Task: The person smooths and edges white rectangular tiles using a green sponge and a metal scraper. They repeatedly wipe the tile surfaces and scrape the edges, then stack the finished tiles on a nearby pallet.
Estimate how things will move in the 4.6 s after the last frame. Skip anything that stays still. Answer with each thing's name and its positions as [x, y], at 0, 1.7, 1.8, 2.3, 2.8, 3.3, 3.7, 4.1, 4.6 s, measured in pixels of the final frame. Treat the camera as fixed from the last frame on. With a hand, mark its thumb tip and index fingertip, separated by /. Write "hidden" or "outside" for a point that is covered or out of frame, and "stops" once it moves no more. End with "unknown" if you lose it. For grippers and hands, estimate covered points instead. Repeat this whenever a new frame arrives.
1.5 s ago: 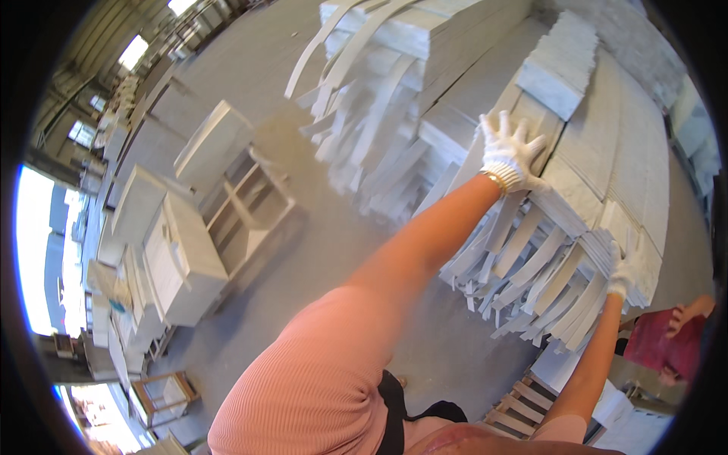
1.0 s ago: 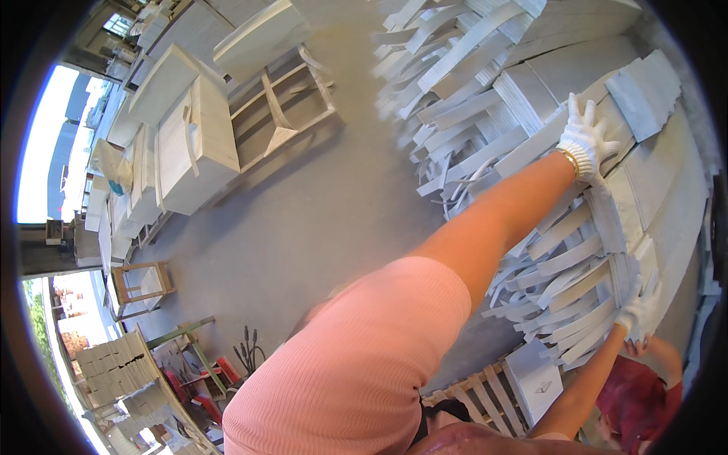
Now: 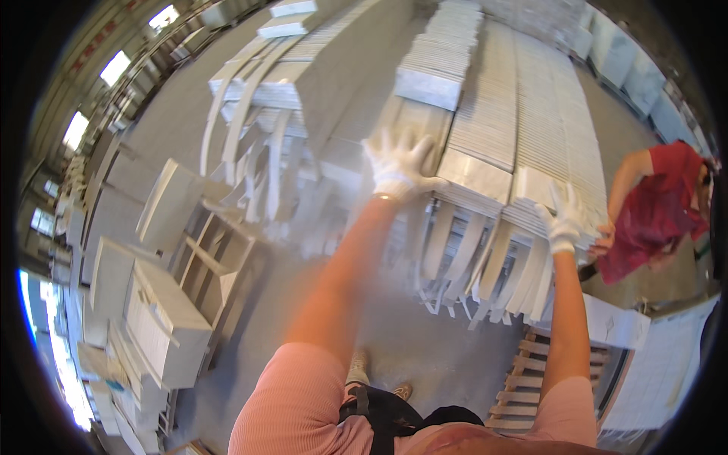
pallet load of stacked white tiles: [427, 131] [410, 144] [409, 144] [403, 169] [404, 176] [390, 176] [381, 149] [381, 161] [379, 158]
left hand: [446, 183]/[429, 139] [447, 199]/[421, 152] [443, 197]/[418, 150] [441, 209]/[410, 159] [437, 210]/[404, 163] [439, 212]/[405, 165] [430, 224]/[393, 171] [430, 227]/[391, 172] [428, 227]/[387, 171]
right hand: [538, 208]/[554, 183] [542, 205]/[554, 177] [543, 206]/[554, 175] [547, 194]/[553, 169] [546, 191]/[551, 166] [546, 185]/[551, 161] [542, 197]/[547, 166] [541, 196]/[545, 163] [549, 201]/[553, 167]

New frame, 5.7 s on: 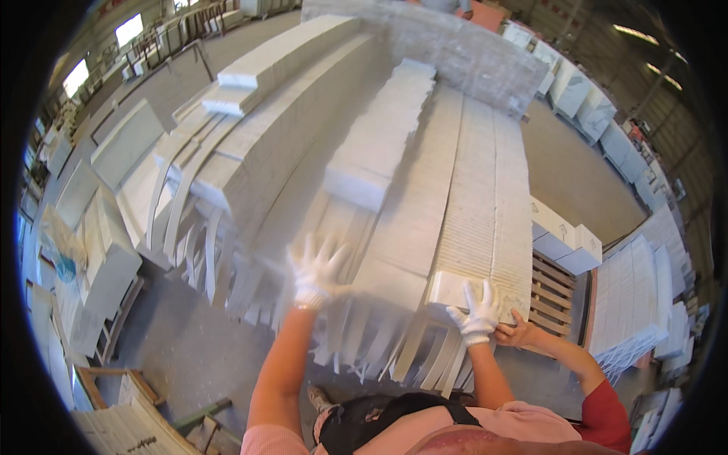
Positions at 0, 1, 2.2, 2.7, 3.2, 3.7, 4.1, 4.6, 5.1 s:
pallet load of stacked white tiles: [358, 193] [371, 216] [356, 264] [370, 216] [363, 202] [402, 208] [369, 203] [385, 220] [385, 220]
left hand: [358, 294]/[343, 249] [363, 293]/[350, 248] [345, 285]/[337, 242] [345, 297]/[334, 249] [338, 295]/[331, 249] [318, 283]/[316, 233] [335, 293]/[332, 242] [385, 307]/[385, 257] [448, 320]/[476, 288]
right hand: [446, 309]/[469, 284] [454, 306]/[474, 279] [433, 310]/[458, 279] [435, 312]/[456, 288] [435, 311]/[455, 285] [454, 353]/[481, 332] [484, 399]/[506, 386] [476, 423]/[494, 415] [454, 451]/[467, 448]

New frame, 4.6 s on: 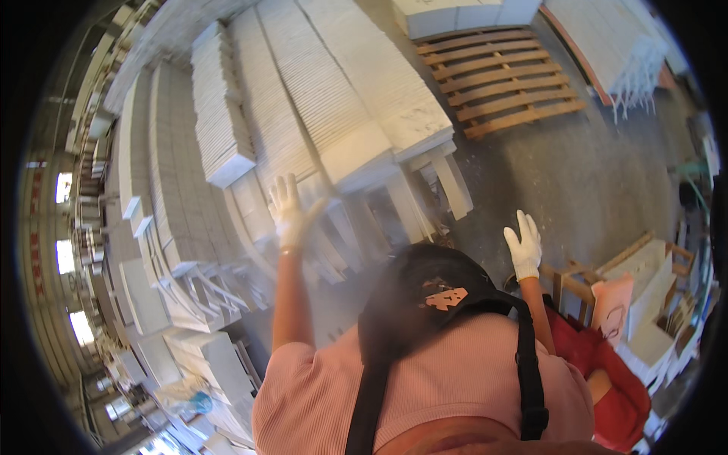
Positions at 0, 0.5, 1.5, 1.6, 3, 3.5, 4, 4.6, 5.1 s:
left hand: [325, 203]/[289, 174] [382, 167]/[376, 123] [506, 187]/[506, 147] [529, 199]/[526, 158] [517, 254]/[484, 260] [514, 320]/[486, 333] [541, 319]/[522, 336] [563, 295]/[548, 318] [575, 284]/[564, 306]
right hand: [508, 232]/[522, 212] [515, 271]/[529, 260] [552, 271]/[557, 266] [557, 254]/[560, 248] [529, 141]/[520, 134] [500, 182]/[486, 172] [477, 211]/[464, 208] [474, 204]/[464, 204] [474, 209]/[461, 211]

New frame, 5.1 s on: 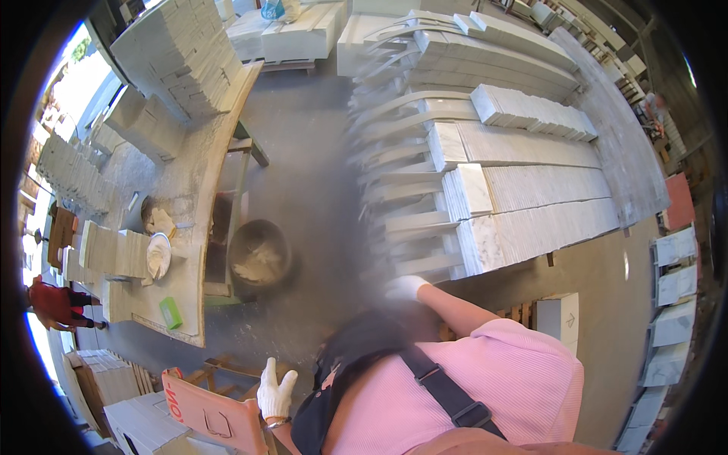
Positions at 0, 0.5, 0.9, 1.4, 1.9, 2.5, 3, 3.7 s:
left hand: [293, 376]/[270, 360] [282, 361]/[260, 345] [251, 379]/[234, 368] [234, 388]/[223, 387] [201, 366]/[191, 360] [206, 418]/[204, 416] [222, 409]/[226, 409] [201, 411]/[204, 414]
right hand: [389, 297]/[387, 288] [408, 292]/[400, 288] [359, 288]/[358, 280] [273, 291]/[277, 289] [261, 271]/[261, 268] [243, 269]/[253, 270] [281, 264]/[289, 262] [256, 287]/[264, 288]

